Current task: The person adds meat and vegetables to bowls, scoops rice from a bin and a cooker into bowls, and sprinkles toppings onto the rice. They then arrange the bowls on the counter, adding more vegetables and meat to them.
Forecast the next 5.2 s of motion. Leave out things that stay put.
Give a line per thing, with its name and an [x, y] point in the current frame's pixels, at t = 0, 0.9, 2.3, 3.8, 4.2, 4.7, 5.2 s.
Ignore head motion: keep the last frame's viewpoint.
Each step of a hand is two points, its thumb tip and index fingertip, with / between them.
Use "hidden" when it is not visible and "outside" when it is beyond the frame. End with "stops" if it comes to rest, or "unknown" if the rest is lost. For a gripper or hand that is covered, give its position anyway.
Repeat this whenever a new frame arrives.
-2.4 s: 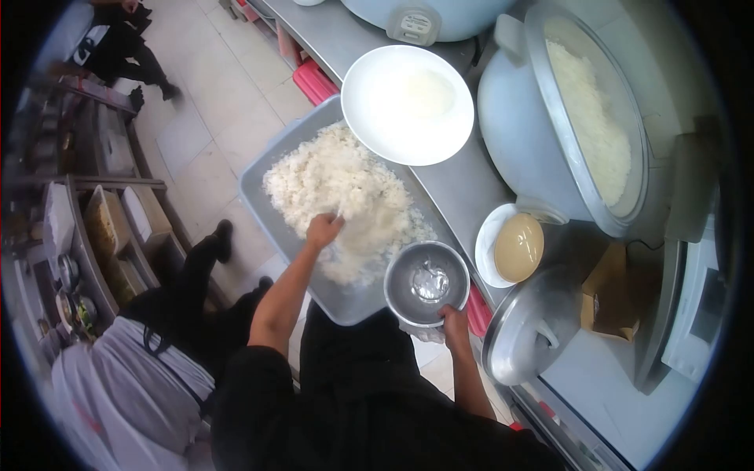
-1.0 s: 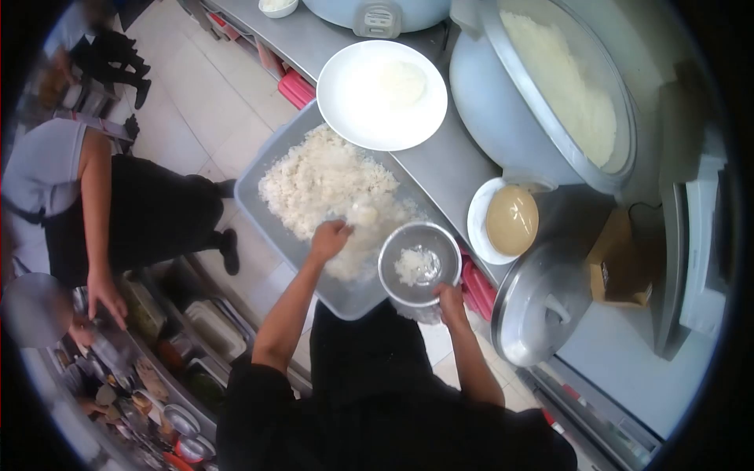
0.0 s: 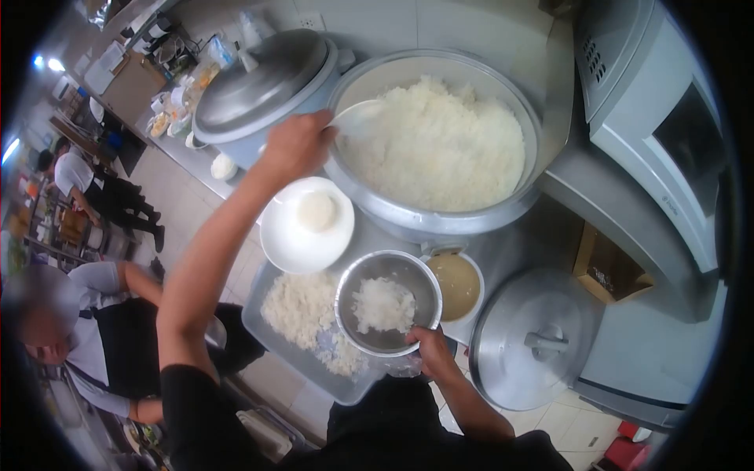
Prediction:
steel mixing bowl: [388, 303] [400, 282] [371, 303] [470, 287] [469, 286] [469, 284] [449, 296]
white rice paddle: [348, 118] [385, 152] [345, 280] [499, 108] [503, 136] [479, 176] [431, 161]
left hand: [330, 134]/[323, 133] [381, 150]/[365, 144] [329, 294]/[321, 285] [494, 105]/[482, 103] [499, 134]/[479, 134] [466, 175]/[454, 173] [417, 165]/[413, 163]
right hand: [408, 334]/[408, 322] [418, 312]/[430, 289] [397, 331]/[397, 309] [479, 318]/[475, 305] [478, 316]/[478, 302] [477, 318]/[475, 304] [466, 332]/[459, 315]

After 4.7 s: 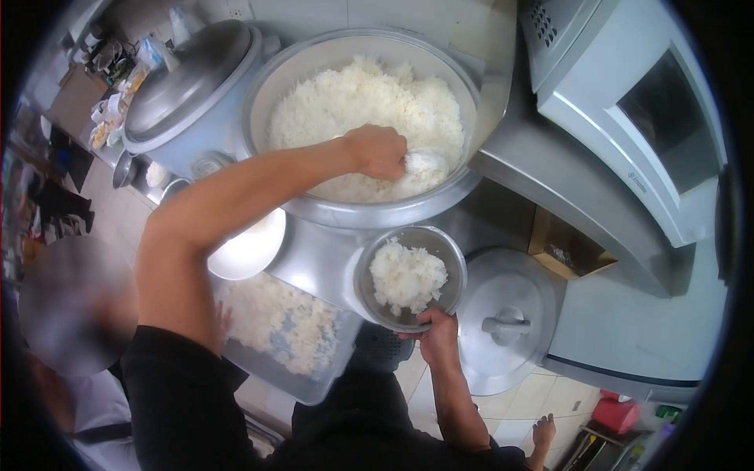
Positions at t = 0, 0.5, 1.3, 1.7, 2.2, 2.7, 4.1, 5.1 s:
steel mixing bowl: [411, 278] [390, 294] [397, 297] [420, 270] [422, 271] [423, 271] [432, 274] [422, 276]
white rice paddle: [411, 161] [355, 150] [382, 230] [409, 74] [440, 92] [450, 121] [393, 158] [391, 150]
left hand: [396, 161]/[383, 160] [338, 156]/[336, 154] [363, 245]/[355, 237] [402, 78]/[395, 78] [435, 90]/[421, 91] [448, 118]/[425, 120] [386, 167]/[362, 177] [377, 168]/[365, 170]
right hand: [423, 314]/[421, 298] [412, 331]/[404, 312] [426, 329]/[413, 316] [435, 305]/[431, 288] [436, 302]/[429, 289] [437, 302]/[431, 288] [456, 303]/[435, 288] [443, 311]/[426, 299]

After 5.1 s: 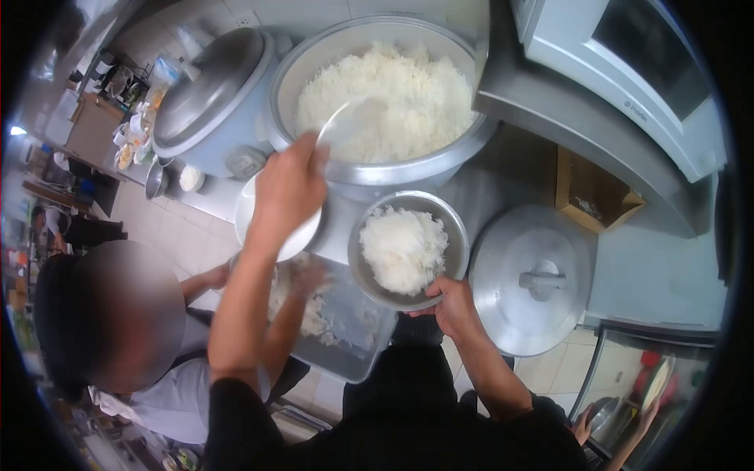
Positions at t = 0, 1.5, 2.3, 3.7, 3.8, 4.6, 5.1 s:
steel mixing bowl: [409, 250] [410, 243] [405, 254] [438, 247] [456, 233] [465, 225] [465, 223]
white rice paddle: [338, 130] [351, 148] [358, 205] [397, 146] [422, 102] [459, 105] [464, 123]
left hand: [324, 150]/[318, 153] [334, 150]/[328, 154] [339, 213]/[334, 216] [398, 171]/[394, 162] [413, 118]/[410, 113] [452, 105]/[438, 109] [463, 122]/[436, 128]
right hand: [430, 286]/[418, 273] [428, 280]/[433, 254] [437, 285]/[426, 255] [467, 273]/[456, 254] [478, 263]/[467, 245] [482, 250]/[477, 237] [482, 250]/[479, 235]

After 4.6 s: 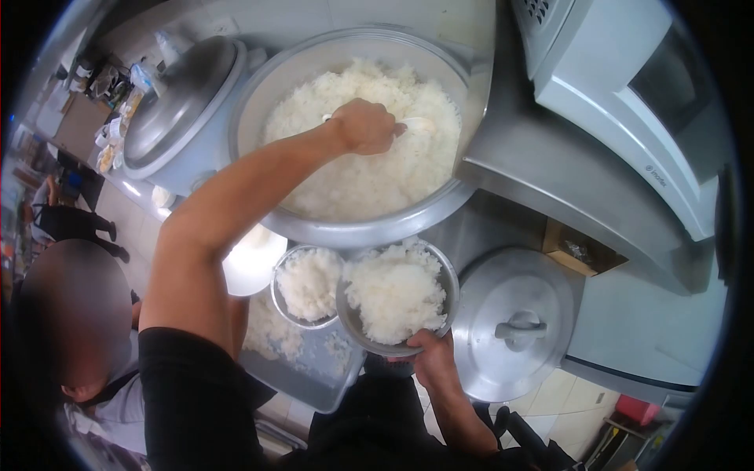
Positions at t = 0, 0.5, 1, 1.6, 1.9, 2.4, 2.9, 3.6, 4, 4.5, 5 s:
steel mixing bowl: [397, 297] [397, 295] [393, 298] [321, 318] [295, 331] [298, 337] [370, 321] [388, 301] [383, 303] [360, 322] [330, 342]
white rice paddle: [408, 126] [406, 156] [366, 175] [264, 278] [261, 326] [255, 344] [324, 131] [357, 172] [345, 185] [318, 307] [264, 351]
left hand: [395, 128]/[379, 132] [403, 155]/[366, 163] [362, 174]/[322, 190] [237, 301]/[238, 288] [250, 359]/[233, 325] [243, 376]/[230, 348] [294, 145]/[298, 136] [351, 174]/[317, 177] [345, 185]/[305, 198] [299, 332]/[295, 302] [254, 383]/[246, 360]
right hand: [412, 337]/[414, 310] [411, 337]/[418, 308] [410, 341]/[414, 308] [349, 359]/[341, 327] [320, 369]/[316, 331] [325, 379]/[328, 331] [387, 366]/[392, 328] [403, 345]/[408, 309] [402, 348]/[404, 310] [383, 369]/[381, 326] [361, 378]/[356, 344]

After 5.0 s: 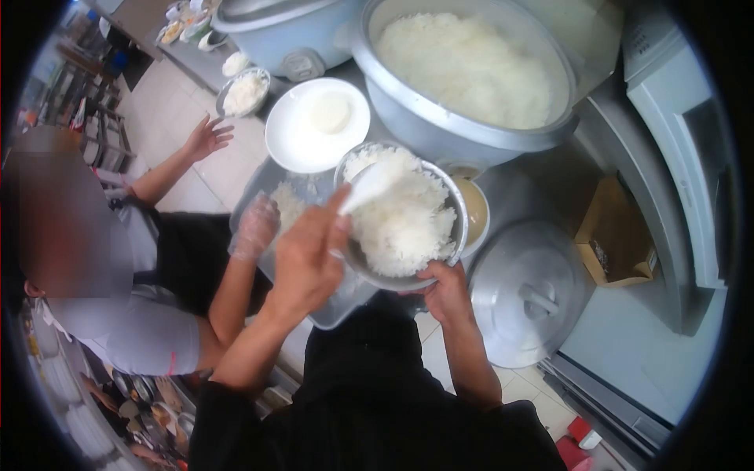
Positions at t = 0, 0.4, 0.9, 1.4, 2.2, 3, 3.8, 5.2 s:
steel mixing bowl: [403, 224] [405, 243] [335, 284] [205, 354] [222, 412] outside outside [186, 461]
white rice paddle: [362, 192] [321, 265] [326, 257] stops
left hand: [343, 219]/[341, 192] [312, 281]/[317, 289] [289, 305]/[291, 301] [205, 378]/[210, 349] [246, 436]/[234, 415] outside outside [196, 464]/[197, 461]
right hand: [425, 267]/[422, 237] [432, 286]/[430, 253] [368, 319]/[363, 295] [252, 395]/[259, 345] [259, 333]/[259, 319] [271, 351]/[275, 348] [297, 356]/[297, 351] [257, 371]/[261, 367]

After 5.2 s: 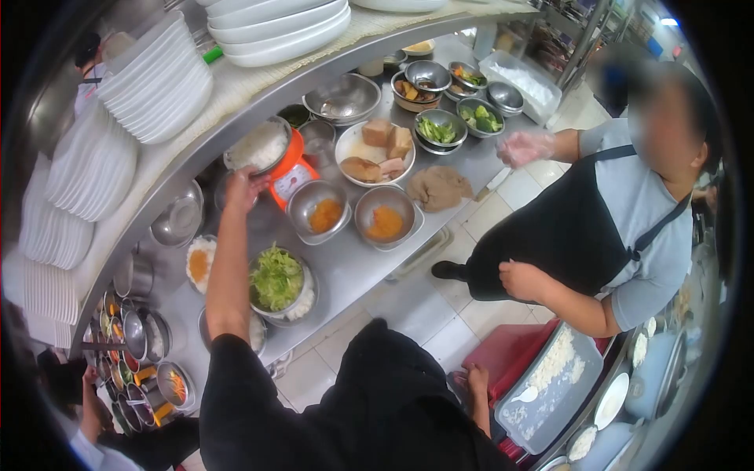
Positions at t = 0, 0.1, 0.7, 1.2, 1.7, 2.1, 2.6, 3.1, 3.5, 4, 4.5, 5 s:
steel mixing bowl: [259, 146] [260, 145] [262, 144] [264, 143] [250, 152] [357, 111] [518, 72] [597, 60] [611, 66] [608, 70] [602, 74] [591, 80]
left hand: [252, 167]/[256, 166] [254, 165]/[258, 166] [247, 169]/[249, 176] [256, 162]/[258, 167] [238, 167]/[240, 171] [355, 148]/[345, 151] [516, 84]/[502, 82] [599, 72]/[595, 72] [614, 76]/[608, 77] [611, 79]/[606, 79] [603, 84]/[600, 84] [591, 90]/[588, 90]
right hand: [469, 363]/[466, 361] [468, 358]/[465, 356] [484, 305]/[480, 301] [465, 223]/[461, 226] [522, 192]/[520, 196] [577, 112]/[578, 112] [606, 55]/[606, 54] [593, 20]/[590, 16] [586, 15]/[581, 10] [586, 17]/[582, 14] [586, 12]/[580, 9] [568, 10]/[561, 9]

